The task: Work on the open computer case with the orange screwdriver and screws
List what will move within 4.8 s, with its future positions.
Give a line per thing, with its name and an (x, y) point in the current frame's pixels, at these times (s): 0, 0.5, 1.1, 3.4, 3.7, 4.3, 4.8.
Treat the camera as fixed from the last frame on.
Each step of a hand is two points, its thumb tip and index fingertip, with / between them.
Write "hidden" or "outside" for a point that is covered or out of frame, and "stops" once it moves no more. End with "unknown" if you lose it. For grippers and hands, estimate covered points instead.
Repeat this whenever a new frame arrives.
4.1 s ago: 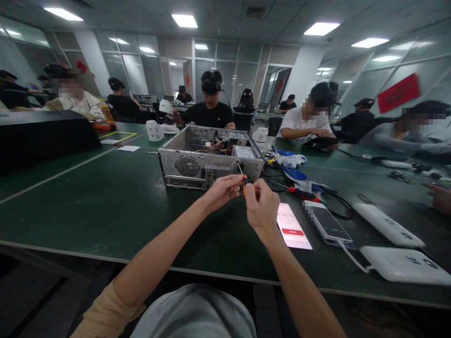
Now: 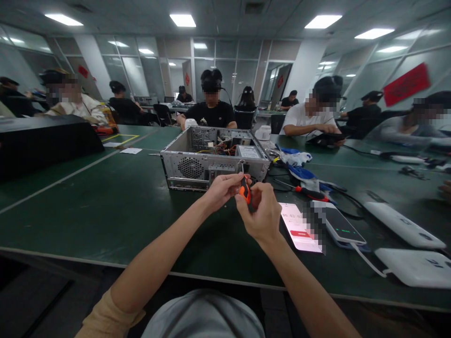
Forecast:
orange and black screwdriver: (245, 186) (238, 188) (236, 187) (248, 184) (258, 184) (254, 185) (253, 184)
left hand: (246, 172)/(250, 177) (240, 173)/(242, 182) (239, 175)/(239, 184) (244, 176)/(249, 185) (244, 186)/(244, 188) (243, 187)/(244, 182) (243, 189)/(245, 183)
right hand: (239, 195)/(248, 191) (228, 201)/(239, 194) (228, 204)/(234, 202) (239, 186)/(246, 180) (254, 183)/(262, 183) (251, 186)/(259, 185) (248, 187)/(254, 175)

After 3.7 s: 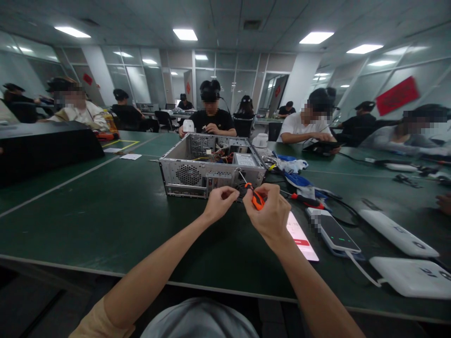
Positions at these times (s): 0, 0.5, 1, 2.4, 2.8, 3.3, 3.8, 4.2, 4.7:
left hand: (240, 193)/(239, 195) (239, 194)/(240, 190) (238, 196)/(241, 191) (220, 215)/(230, 208) (222, 214)/(232, 210) (225, 214)/(231, 211) (231, 213)/(234, 210) (235, 217)/(239, 214) (234, 210)/(236, 209)
right hand: (249, 191)/(256, 191) (246, 194)/(253, 193) (243, 195)/(248, 183) (250, 198)/(249, 190) (247, 203)/(243, 198) (245, 196)/(248, 189) (245, 196)/(249, 197) (250, 196)/(246, 197) (246, 194)/(249, 177)

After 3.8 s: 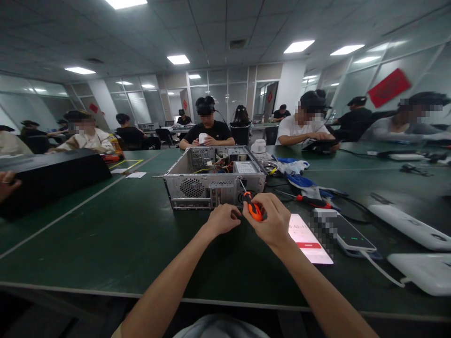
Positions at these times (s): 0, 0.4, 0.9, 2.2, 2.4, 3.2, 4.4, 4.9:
orange and black screwdriver: (249, 202) (253, 200) (251, 201) (256, 197) (257, 197) (249, 203) stops
right hand: (248, 204)/(252, 204) (254, 203)/(249, 205) (248, 201)/(249, 185) (257, 199)/(256, 195) (256, 200)/(257, 192) (248, 205)/(241, 200) (248, 206)/(249, 206) (250, 207)/(247, 211)

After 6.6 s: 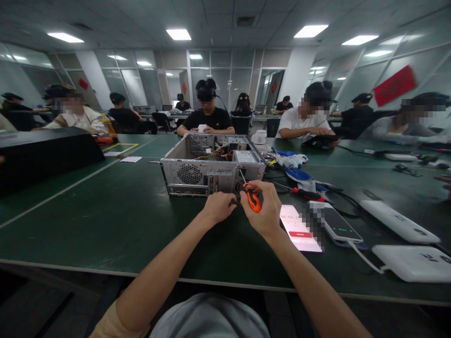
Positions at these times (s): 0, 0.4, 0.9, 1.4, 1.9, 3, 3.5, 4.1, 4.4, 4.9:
left hand: (234, 204)/(234, 204) (228, 204)/(225, 202) (227, 206)/(226, 206) (228, 207)/(233, 206) (232, 211)/(233, 207) (244, 185)/(248, 192) (239, 179)/(247, 187) (241, 182)/(244, 179) (238, 182)/(241, 181) (240, 183)/(242, 182)
right hand: (244, 194)/(248, 185) (247, 197)/(240, 191) (244, 195)/(245, 184) (247, 192)/(252, 184) (249, 195)/(250, 192) (237, 199)/(242, 184) (243, 197)/(240, 191) (236, 200)/(246, 188) (241, 200)/(240, 194) (242, 201)/(234, 192)

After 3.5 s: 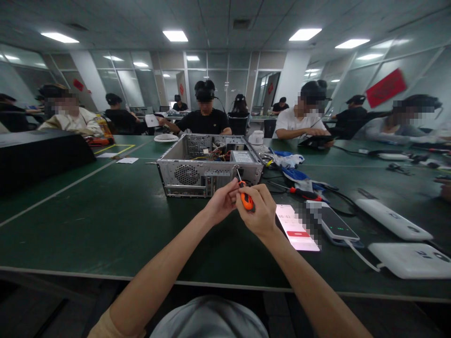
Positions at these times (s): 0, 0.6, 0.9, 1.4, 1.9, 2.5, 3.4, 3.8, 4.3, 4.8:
orange and black screwdriver: (244, 192) (241, 189) (239, 189) (240, 190) (240, 188) (243, 192) (236, 186) (235, 190) (235, 189) (236, 186)
right hand: (240, 197)/(237, 190) (234, 200)/(243, 188) (238, 200)/(237, 194) (239, 201)/(231, 192) (238, 199)/(240, 194) (235, 198)/(241, 193) (235, 205)/(225, 202) (235, 203)/(232, 200) (237, 204)/(230, 200) (234, 205)/(225, 201)

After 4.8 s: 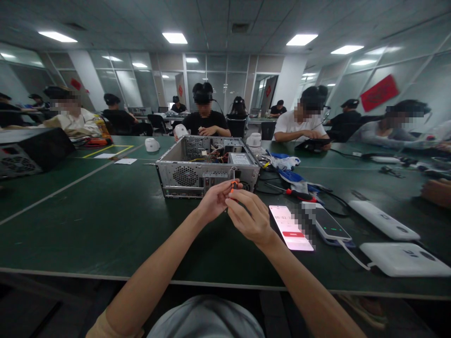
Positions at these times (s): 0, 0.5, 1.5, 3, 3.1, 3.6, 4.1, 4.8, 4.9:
orange and black screwdriver: (234, 187) (234, 192) (236, 193) (238, 191) (237, 191) (239, 190) (240, 190) (246, 186) (245, 187)
left hand: (231, 183)/(237, 181) (232, 183)/(237, 180) (234, 186)/(238, 183) (234, 184)/(235, 179) (233, 183)/(236, 180) (236, 186)/(238, 180) (236, 185)/(238, 183) (223, 211)/(228, 213) (223, 210)/(227, 212)
right hand: (231, 206)/(223, 202) (229, 202)/(229, 194) (230, 201)/(234, 193) (234, 198)/(232, 189) (233, 200)/(231, 190) (233, 196)/(236, 185) (237, 192)/(240, 192) (244, 186)/(246, 188) (245, 186)/(247, 188)

